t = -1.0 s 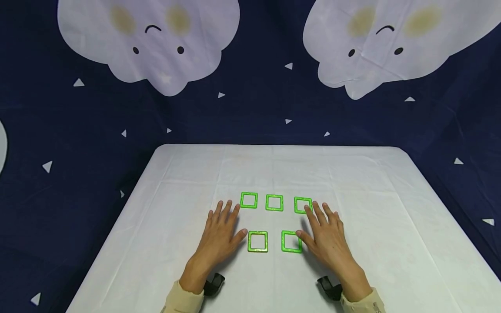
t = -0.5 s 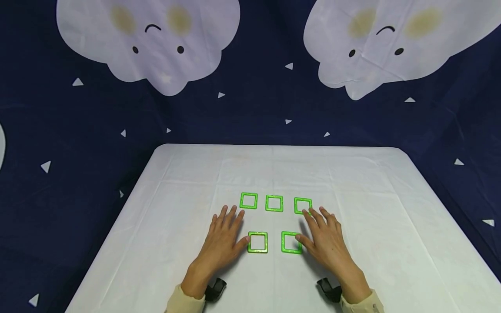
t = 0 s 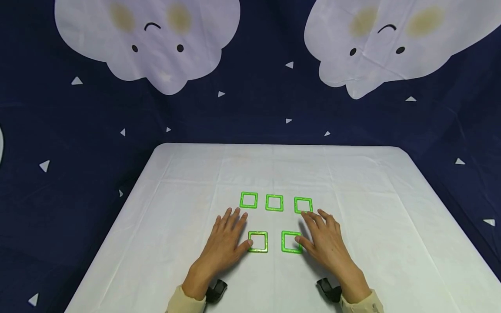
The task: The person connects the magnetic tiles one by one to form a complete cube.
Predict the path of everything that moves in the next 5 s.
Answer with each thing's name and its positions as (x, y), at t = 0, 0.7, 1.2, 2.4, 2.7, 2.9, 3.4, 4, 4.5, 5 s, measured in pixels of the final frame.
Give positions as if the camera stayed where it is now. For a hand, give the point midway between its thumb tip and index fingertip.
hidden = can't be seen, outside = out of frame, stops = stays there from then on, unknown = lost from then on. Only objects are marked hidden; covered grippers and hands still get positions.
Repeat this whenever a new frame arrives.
green square magnetic tile: (258, 241) (258, 241) (258, 241) (258, 241) (258, 241) (259, 242) (259, 242) (260, 241) (262, 242) (268, 244)
green square magnetic tile: (291, 242) (291, 242) (291, 242) (292, 241) (293, 242) (293, 242) (292, 243) (293, 243) (293, 237) (291, 231)
left hand: (249, 228) (252, 237) (253, 240) (253, 241) (253, 242) (252, 242) (252, 242) (254, 242) (257, 243) (263, 245)
right hand: (300, 226) (300, 233) (300, 236) (300, 239) (301, 239) (302, 239) (302, 239) (302, 238) (303, 236) (302, 231)

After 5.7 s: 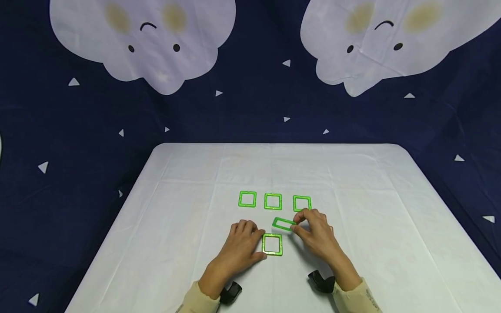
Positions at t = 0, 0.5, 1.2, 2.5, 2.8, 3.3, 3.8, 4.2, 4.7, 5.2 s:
green square magnetic tile: (283, 224) (279, 225) (275, 228) (274, 231) (275, 230) (275, 231) (275, 230) (273, 230) (269, 231) (267, 232)
right hand: (294, 226) (289, 226) (284, 228) (284, 230) (284, 230) (284, 230) (285, 228) (294, 221) (302, 211) (306, 201)

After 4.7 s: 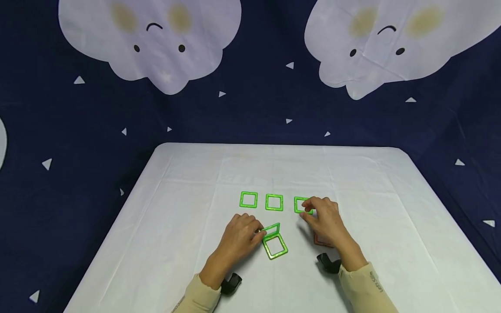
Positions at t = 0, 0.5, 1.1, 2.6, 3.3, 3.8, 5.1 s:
green square magnetic tile: (304, 205) (304, 205) (304, 205) (305, 204) (299, 202) (296, 210) (286, 229)
right hand: (303, 212) (308, 202) (310, 202) (312, 199) (308, 200) (307, 211) (296, 232)

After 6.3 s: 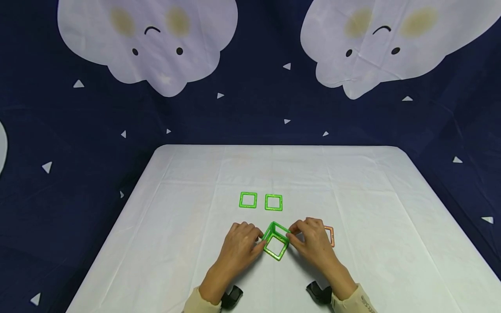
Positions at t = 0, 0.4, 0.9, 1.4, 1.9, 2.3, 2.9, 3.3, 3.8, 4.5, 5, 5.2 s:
green square magnetic tile: (267, 233) (267, 233) (267, 233) (267, 233) (266, 234) (266, 235) (267, 239) (267, 242) (267, 244) (267, 246) stops
green square magnetic tile: (281, 231) (281, 232) (281, 231) (281, 231) (281, 231) (280, 231) (278, 230) (278, 230) (276, 229) (273, 229) stops
left hand: (265, 240) (264, 240) (265, 241) (265, 241) (263, 236) (262, 229) (266, 224) (271, 225) (271, 225) (270, 229) stops
right hand: (290, 235) (290, 235) (291, 236) (291, 236) (290, 235) (288, 234) (287, 230) (285, 229) (283, 227) (279, 224) (285, 214) (286, 205)

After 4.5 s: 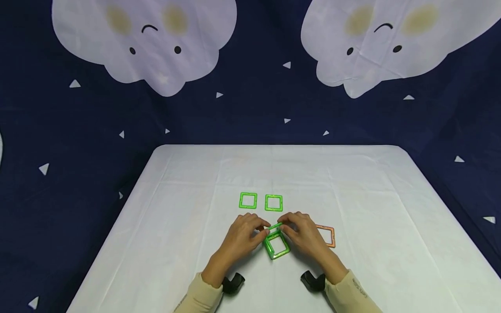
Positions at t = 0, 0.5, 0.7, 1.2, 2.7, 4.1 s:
right hand: (280, 225) (285, 215) (286, 206) (281, 199) (279, 200) (288, 198)

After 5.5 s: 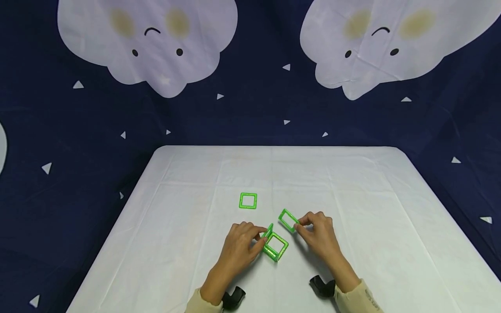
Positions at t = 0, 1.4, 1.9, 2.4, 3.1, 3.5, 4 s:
green square magnetic tile: (289, 221) (282, 231) (282, 231) (282, 231) (279, 230) stops
right hand: (298, 227) (291, 236) (290, 236) (289, 234) (288, 231) (288, 230) (293, 225)

